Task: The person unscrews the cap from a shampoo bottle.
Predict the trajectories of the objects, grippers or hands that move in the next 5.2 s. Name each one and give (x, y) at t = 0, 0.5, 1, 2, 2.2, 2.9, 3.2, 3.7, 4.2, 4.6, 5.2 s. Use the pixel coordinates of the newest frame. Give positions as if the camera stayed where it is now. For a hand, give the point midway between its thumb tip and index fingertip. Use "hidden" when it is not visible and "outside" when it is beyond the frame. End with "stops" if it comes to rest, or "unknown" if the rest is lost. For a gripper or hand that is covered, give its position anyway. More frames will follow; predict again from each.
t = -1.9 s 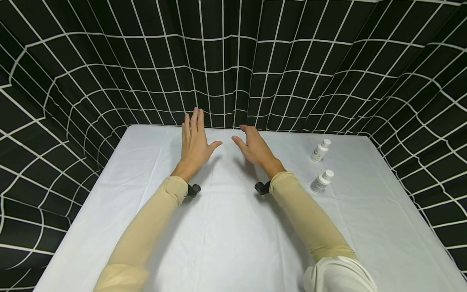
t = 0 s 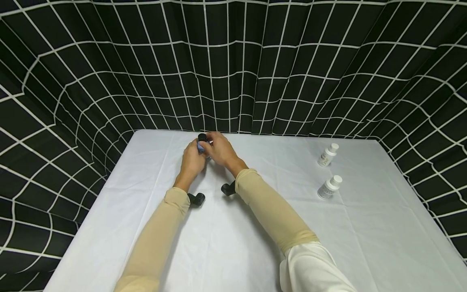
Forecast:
blue shampoo bottle: (201, 148) (210, 149) (225, 151) (245, 155) (246, 153) (247, 157) stops
black bottle cap: (202, 138) (215, 140) (230, 143) (252, 145) (254, 143) (255, 148) (254, 150) stops
left hand: (209, 144) (219, 146) (234, 149) (257, 153) (259, 152) (259, 157) (258, 161) (256, 161) stops
right hand: (207, 139) (217, 139) (232, 145) (255, 146) (256, 144) (257, 150) (254, 152) (250, 149) stops

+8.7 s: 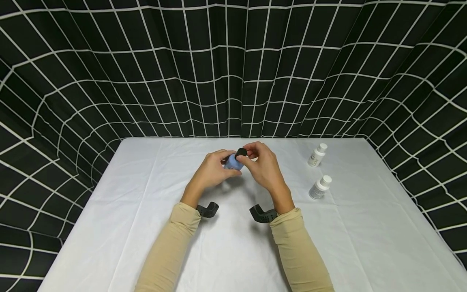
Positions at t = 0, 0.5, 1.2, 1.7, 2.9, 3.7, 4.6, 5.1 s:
blue shampoo bottle: (233, 163) (234, 163) (235, 164) (236, 164) (233, 161) (196, 142) (169, 152) (169, 154)
black bottle cap: (242, 152) (242, 153) (243, 154) (245, 154) (244, 150) (215, 140) (198, 157) (196, 160)
left hand: (244, 163) (244, 164) (246, 165) (247, 165) (244, 162) (205, 140) (174, 148) (173, 150)
right hand: (245, 153) (243, 152) (244, 152) (246, 154) (245, 149) (220, 139) (202, 157) (200, 161)

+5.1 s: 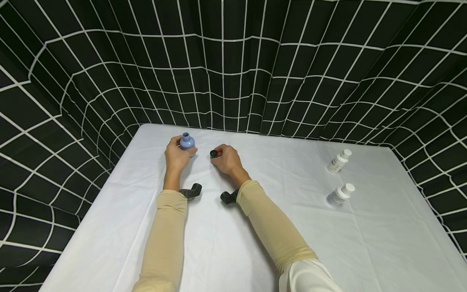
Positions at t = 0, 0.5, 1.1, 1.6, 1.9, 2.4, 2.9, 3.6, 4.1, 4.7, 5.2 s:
small white bottle: (339, 196) (339, 196) (339, 196) (339, 196) (339, 196) (339, 196) (339, 196) (343, 192) (344, 188) (330, 170) (310, 160)
white bottle cap: (349, 188) (349, 188) (349, 188) (349, 188) (349, 188) (349, 188) (349, 188) (349, 185) (349, 181) (334, 161) (315, 149)
left hand: (192, 142) (193, 136) (197, 125) (224, 127) (245, 134) (288, 156) (331, 174) (355, 193) (353, 193) (342, 174) (323, 164)
right hand: (218, 155) (226, 153) (265, 150) (306, 149) (322, 151) (358, 154) (370, 167) (354, 185) (353, 182) (339, 160) (321, 148)

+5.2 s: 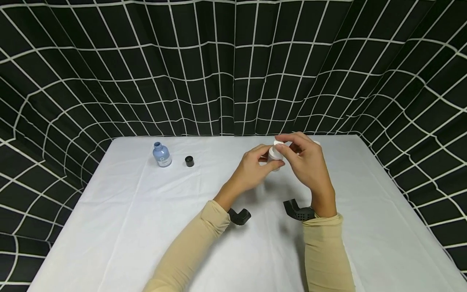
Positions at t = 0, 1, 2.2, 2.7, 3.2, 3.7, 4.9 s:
small white bottle: (274, 155) (257, 157) (251, 157) stops
white bottle cap: (279, 144) (265, 147) (260, 150) stops
left hand: (287, 157) (272, 160) (266, 160) stops
right hand: (281, 143) (263, 148) (261, 149) (261, 150) (264, 144) (261, 150) (260, 149)

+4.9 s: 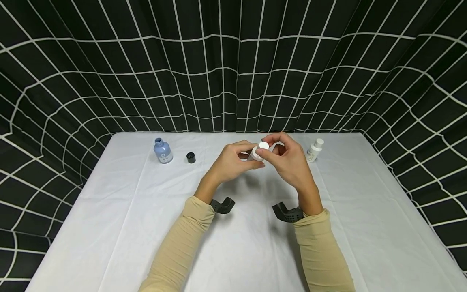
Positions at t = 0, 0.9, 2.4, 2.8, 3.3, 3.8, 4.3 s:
small white bottle: (256, 154) (255, 153) (250, 153) (250, 155) (250, 156) (245, 149) (238, 136)
left hand: (269, 156) (268, 155) (264, 155) (264, 156) (265, 159) (258, 150) (249, 135)
right hand: (265, 147) (266, 144) (264, 144) (264, 143) (263, 149) (267, 143) (264, 136)

